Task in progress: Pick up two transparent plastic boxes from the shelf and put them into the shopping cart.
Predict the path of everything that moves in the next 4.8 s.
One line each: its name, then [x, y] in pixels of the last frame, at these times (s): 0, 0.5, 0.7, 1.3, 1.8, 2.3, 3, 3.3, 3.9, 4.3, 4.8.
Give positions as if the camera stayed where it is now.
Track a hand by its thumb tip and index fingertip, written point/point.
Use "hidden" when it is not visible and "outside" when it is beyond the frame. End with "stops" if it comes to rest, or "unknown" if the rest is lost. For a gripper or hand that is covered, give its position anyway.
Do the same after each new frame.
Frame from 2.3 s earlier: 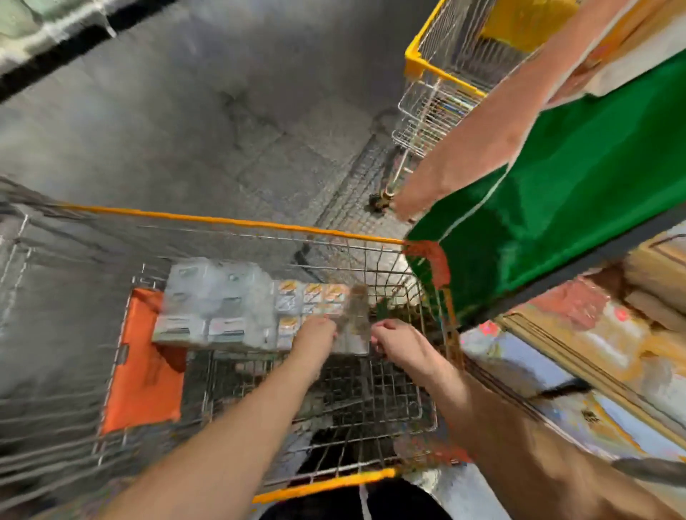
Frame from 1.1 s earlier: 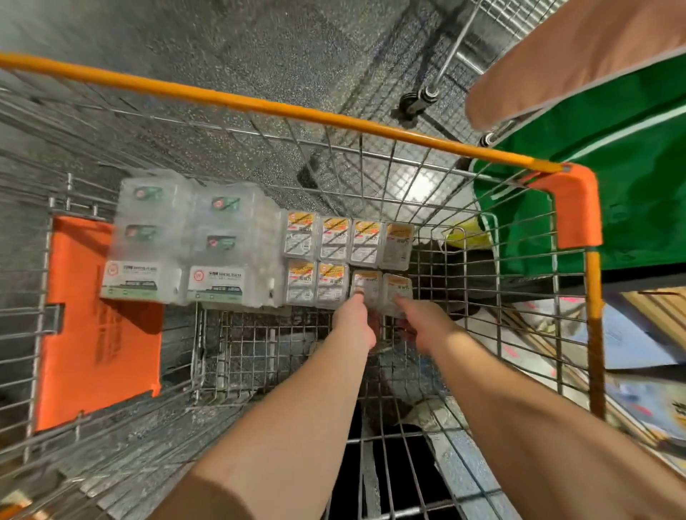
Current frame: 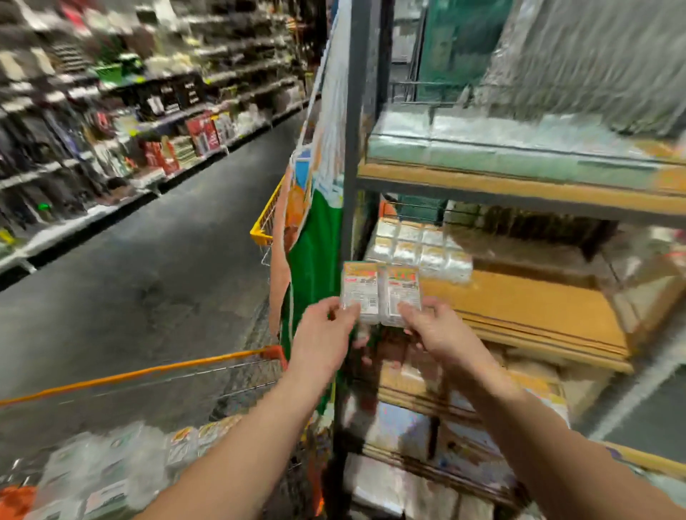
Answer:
small clear box with orange label: [361, 289] [484, 278] [491, 288] [493, 290] [485, 273] stops
small clear box with orange label: [403, 293] [523, 284] [526, 294] [522, 297] [513, 279] stops
small clear box with orange label: [181, 445] [181, 445] [181, 445] [181, 445] [181, 445] [181, 445] [181, 445] [181, 445] [179, 445] [186, 430] [254, 355]
small clear box with orange label: [256, 424] [256, 424] [256, 424] [256, 424] [256, 424] [256, 424] [256, 424] [256, 424] [254, 425] [241, 425] [294, 353]
left hand: [359, 300]/[357, 305] [485, 280]/[466, 280] [495, 289]/[477, 294] [505, 307]/[502, 306] [498, 295]/[496, 294] [381, 291]/[387, 292] [176, 460]/[182, 459] [179, 462]/[181, 459] [177, 448]/[188, 455] [187, 437]/[191, 442] [256, 375]/[252, 372]
right hand: [399, 308]/[406, 312] [528, 280]/[534, 295] [535, 287]/[544, 301] [523, 308]/[526, 301] [516, 289]/[520, 279] [410, 309]/[403, 299] [230, 442]/[228, 452] [242, 435]/[242, 442] [244, 427]/[257, 432] [233, 425]/[239, 434] [288, 362]/[294, 364]

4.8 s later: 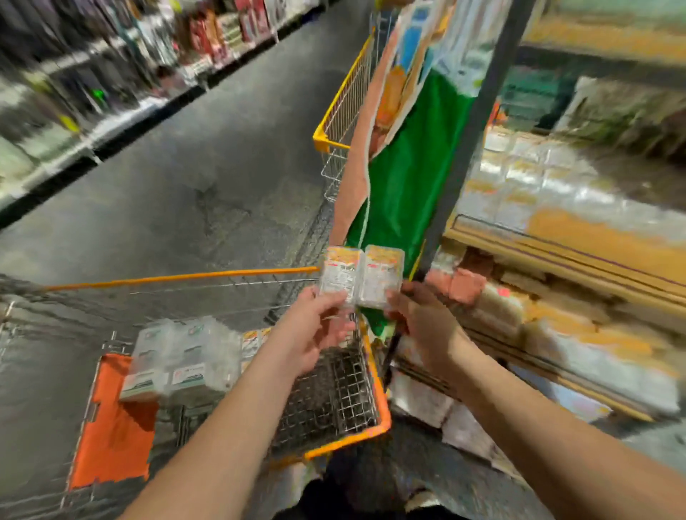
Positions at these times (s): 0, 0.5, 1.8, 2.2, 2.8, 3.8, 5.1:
small clear box with orange label: [340, 273] [566, 237] outside outside outside hidden hidden
small clear box with orange label: [381, 277] [640, 265] outside outside outside hidden hidden
left hand: [345, 296]/[339, 293] [573, 251]/[572, 262] outside outside outside [248, 381]/[252, 385] [246, 369]/[250, 375]
right hand: [382, 288]/[384, 291] [634, 294]/[634, 285] outside outside outside [295, 372]/[293, 377] [267, 367]/[269, 375]

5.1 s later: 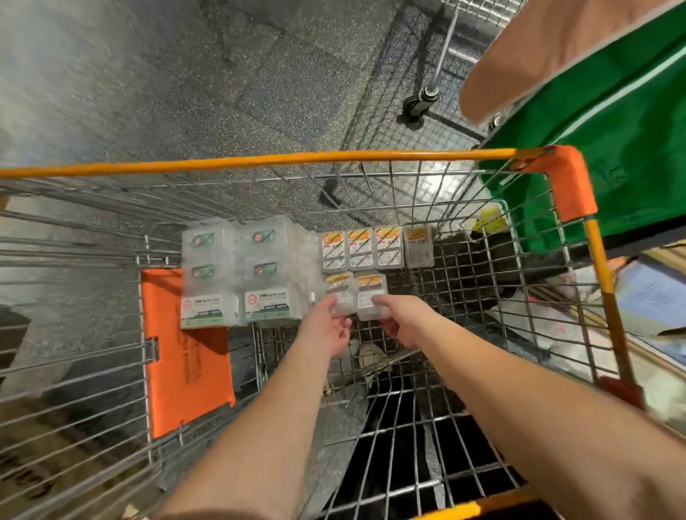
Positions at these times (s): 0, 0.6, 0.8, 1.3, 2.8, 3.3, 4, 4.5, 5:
small clear box with orange label: [340, 293] outside hidden hidden outside stops
small clear box with orange label: [372, 295] outside hidden hidden hidden hidden hidden hidden hidden
small clear box with orange label: hidden hidden hidden hidden hidden hidden [339, 292] [338, 291] [354, 301]
small clear box with orange label: hidden hidden hidden hidden hidden hidden [367, 291] [366, 289] [385, 298]
left hand: [338, 298]/[342, 303] outside/[651, 250] unknown
right hand: [369, 299]/[370, 307] outside unknown

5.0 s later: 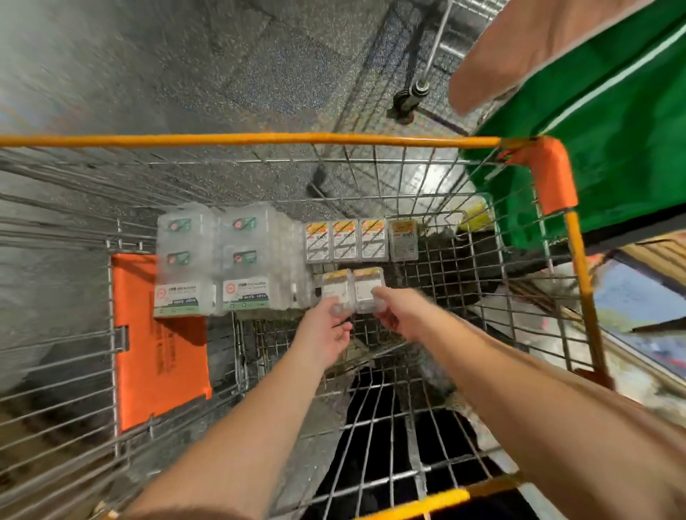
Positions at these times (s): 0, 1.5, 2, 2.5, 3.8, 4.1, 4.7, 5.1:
small clear box with orange label: [338, 291] hidden hidden outside hidden hidden hidden hidden

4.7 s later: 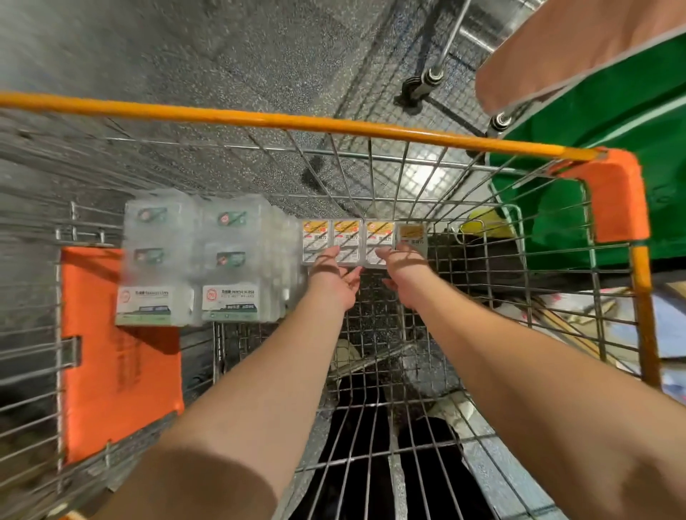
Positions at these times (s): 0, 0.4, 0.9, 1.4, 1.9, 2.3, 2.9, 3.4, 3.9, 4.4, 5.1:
small clear box with orange label: [346, 241] [351, 252] [518, 300] hidden hidden hidden hidden hidden hidden hidden hidden
small clear box with orange label: [378, 242] [384, 254] [612, 318] hidden hidden hidden hidden hidden hidden hidden hidden
left hand: [344, 248]/[346, 259] [351, 270]/[355, 272] [548, 354]/[481, 291] unknown
right hand: [377, 246]/[390, 253] [390, 269]/[393, 275] [616, 335]/[586, 315] unknown

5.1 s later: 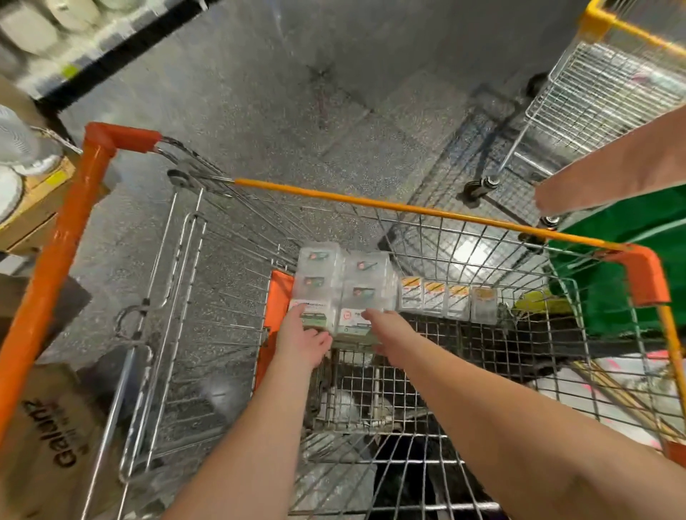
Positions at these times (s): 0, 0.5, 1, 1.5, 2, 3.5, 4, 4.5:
large clear box with green label: [315, 287] [309, 278] [423, 298] hidden hidden hidden hidden hidden
large clear box with green label: [362, 295] [356, 288] [503, 300] hidden hidden hidden hidden hidden
left hand: [311, 305]/[315, 317] [306, 295]/[307, 298] [421, 340]/[421, 339] unknown
right hand: [362, 313]/[368, 320] [357, 314]/[367, 323] [528, 342]/[515, 350] unknown

